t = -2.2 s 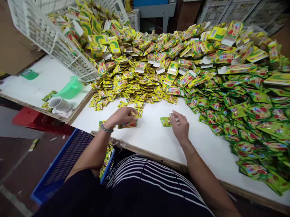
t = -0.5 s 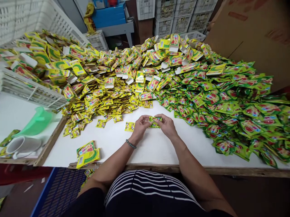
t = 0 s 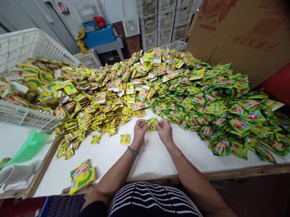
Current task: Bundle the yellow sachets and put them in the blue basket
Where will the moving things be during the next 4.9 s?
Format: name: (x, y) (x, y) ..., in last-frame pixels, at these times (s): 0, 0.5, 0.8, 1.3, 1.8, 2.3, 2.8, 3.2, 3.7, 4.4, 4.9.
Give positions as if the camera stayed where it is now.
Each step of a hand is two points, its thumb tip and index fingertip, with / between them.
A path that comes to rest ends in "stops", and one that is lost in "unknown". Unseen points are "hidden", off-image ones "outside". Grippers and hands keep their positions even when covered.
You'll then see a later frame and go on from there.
green and yellow sachet bundle: (152, 124) (156, 122) (156, 122) (155, 124) (148, 129) hidden hidden hidden hidden hidden hidden
yellow printed carton: (143, 93) (147, 93) (149, 93) (145, 132) (143, 138) (143, 138) (142, 136) (141, 138) (141, 141) (140, 141) (135, 146)
left hand: (151, 124)/(145, 121) (154, 93)/(145, 87) (151, 97)/(148, 96) (146, 132)/(144, 130) (147, 137)/(144, 133) (145, 134)/(144, 132) (142, 132)/(140, 125) (142, 134)/(138, 128) (142, 134)/(139, 128) (140, 134)/(139, 128) (131, 142)/(130, 133)
right hand: (154, 121)/(159, 124) (155, 120)/(156, 121) (154, 120)/(156, 123) (154, 123)/(155, 122) (147, 128)/(150, 127) (145, 130)/(146, 133) (145, 131)/(147, 128) (144, 134)/(144, 128) (144, 135)/(144, 133) (143, 135)/(141, 130) (136, 140)/(134, 135)

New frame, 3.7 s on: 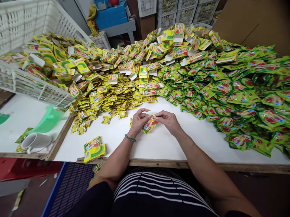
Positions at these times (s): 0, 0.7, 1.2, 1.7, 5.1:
yellow printed carton: (150, 124) (149, 125) (143, 129) (136, 140) (112, 135)
left hand: (153, 116)/(149, 112) (151, 116)/(149, 111) (143, 120)/(141, 114) (137, 132)/(139, 125) (132, 113)/(127, 112)
right hand: (155, 118)/(154, 117) (154, 117)/(151, 112) (147, 121)/(145, 116) (143, 131)/(142, 128) (165, 114)/(165, 109)

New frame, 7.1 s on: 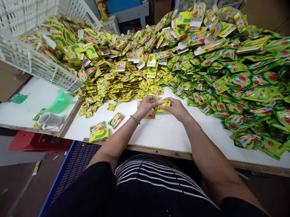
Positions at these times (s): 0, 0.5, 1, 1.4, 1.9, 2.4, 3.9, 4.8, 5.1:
yellow printed carton: (150, 115) (152, 111) (154, 116) (152, 117) (153, 116) (152, 117) (151, 115) (124, 121) (113, 121)
left hand: (163, 103)/(158, 102) (156, 114)/(151, 110) (159, 113)/(157, 108) (158, 113)/(155, 108) (159, 113)/(157, 108) (157, 110)/(155, 106) (154, 107)/(154, 104) (134, 115)/(133, 112) (148, 101)/(148, 93)

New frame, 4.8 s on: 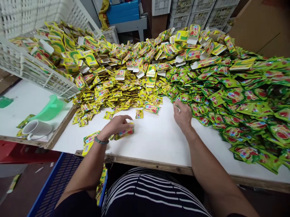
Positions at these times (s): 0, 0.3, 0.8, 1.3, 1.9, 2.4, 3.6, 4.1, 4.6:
yellow printed carton: (124, 131) (112, 133) stops
yellow printed carton: (151, 108) (152, 109) (156, 123) (156, 123) (156, 123) (156, 123) (158, 122) (158, 124) (156, 122)
green and yellow sachet bundle: hidden hidden (176, 101) (172, 109) (167, 118) (164, 118) (168, 114) (165, 112) (163, 112)
left hand: (135, 126)/(134, 122) (149, 110)/(149, 103) (160, 104)/(155, 103) (162, 104)/(155, 103) (159, 115)/(153, 112) (162, 116)/(158, 114) (164, 125)/(161, 116) (167, 126)/(165, 117) (164, 123)/(161, 115)
right hand: (173, 106)/(173, 102) (175, 109)/(174, 108) (176, 106)/(174, 105) (173, 106)/(175, 105) (174, 111)/(178, 113) (163, 121)/(166, 110) (166, 115)/(167, 112) (163, 111)/(168, 111) (165, 110)/(165, 113)

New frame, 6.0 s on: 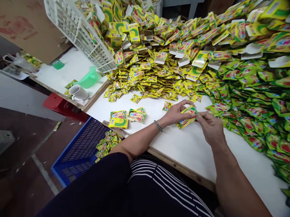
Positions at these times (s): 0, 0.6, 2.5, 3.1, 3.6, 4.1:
yellow printed carton: (187, 118) (190, 119) (136, 125) stops
small yellow sachet: (167, 106) (167, 106) (174, 104) (197, 114) (188, 112) hidden
green sachet: hidden hidden (203, 119) (205, 116) (207, 114) (198, 115)
left hand: (199, 117)/(194, 108) (202, 117)/(193, 105) (176, 106)/(172, 104) (200, 112)/(194, 107) (191, 111)/(189, 105) (196, 110)/(191, 104)
right hand: (196, 114)/(195, 114) (202, 111)/(200, 111) (202, 118)/(207, 117) (206, 111)/(203, 109) (203, 110)/(209, 114) (195, 111)/(198, 114)

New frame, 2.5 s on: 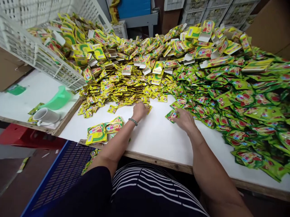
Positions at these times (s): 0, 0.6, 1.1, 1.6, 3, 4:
small yellow sachet: (148, 108) (165, 113) (159, 113) hidden hidden hidden
green sachet: (172, 116) (172, 113) (172, 111) (165, 114) (174, 109) (167, 114)
yellow carton with open flap: (158, 68) (158, 68) (158, 68) (158, 68) (158, 68) (149, 98)
left hand: (149, 110)/(146, 109) (165, 112)/(161, 108) (160, 112)/(158, 107) (162, 110)/(159, 106) (161, 69)/(158, 66) (156, 106)/(150, 101)
right hand: (171, 116)/(174, 113) (168, 109)/(168, 108) (168, 109)/(174, 111) (162, 112)/(166, 113) (173, 106)/(174, 107) (165, 116)/(167, 110)

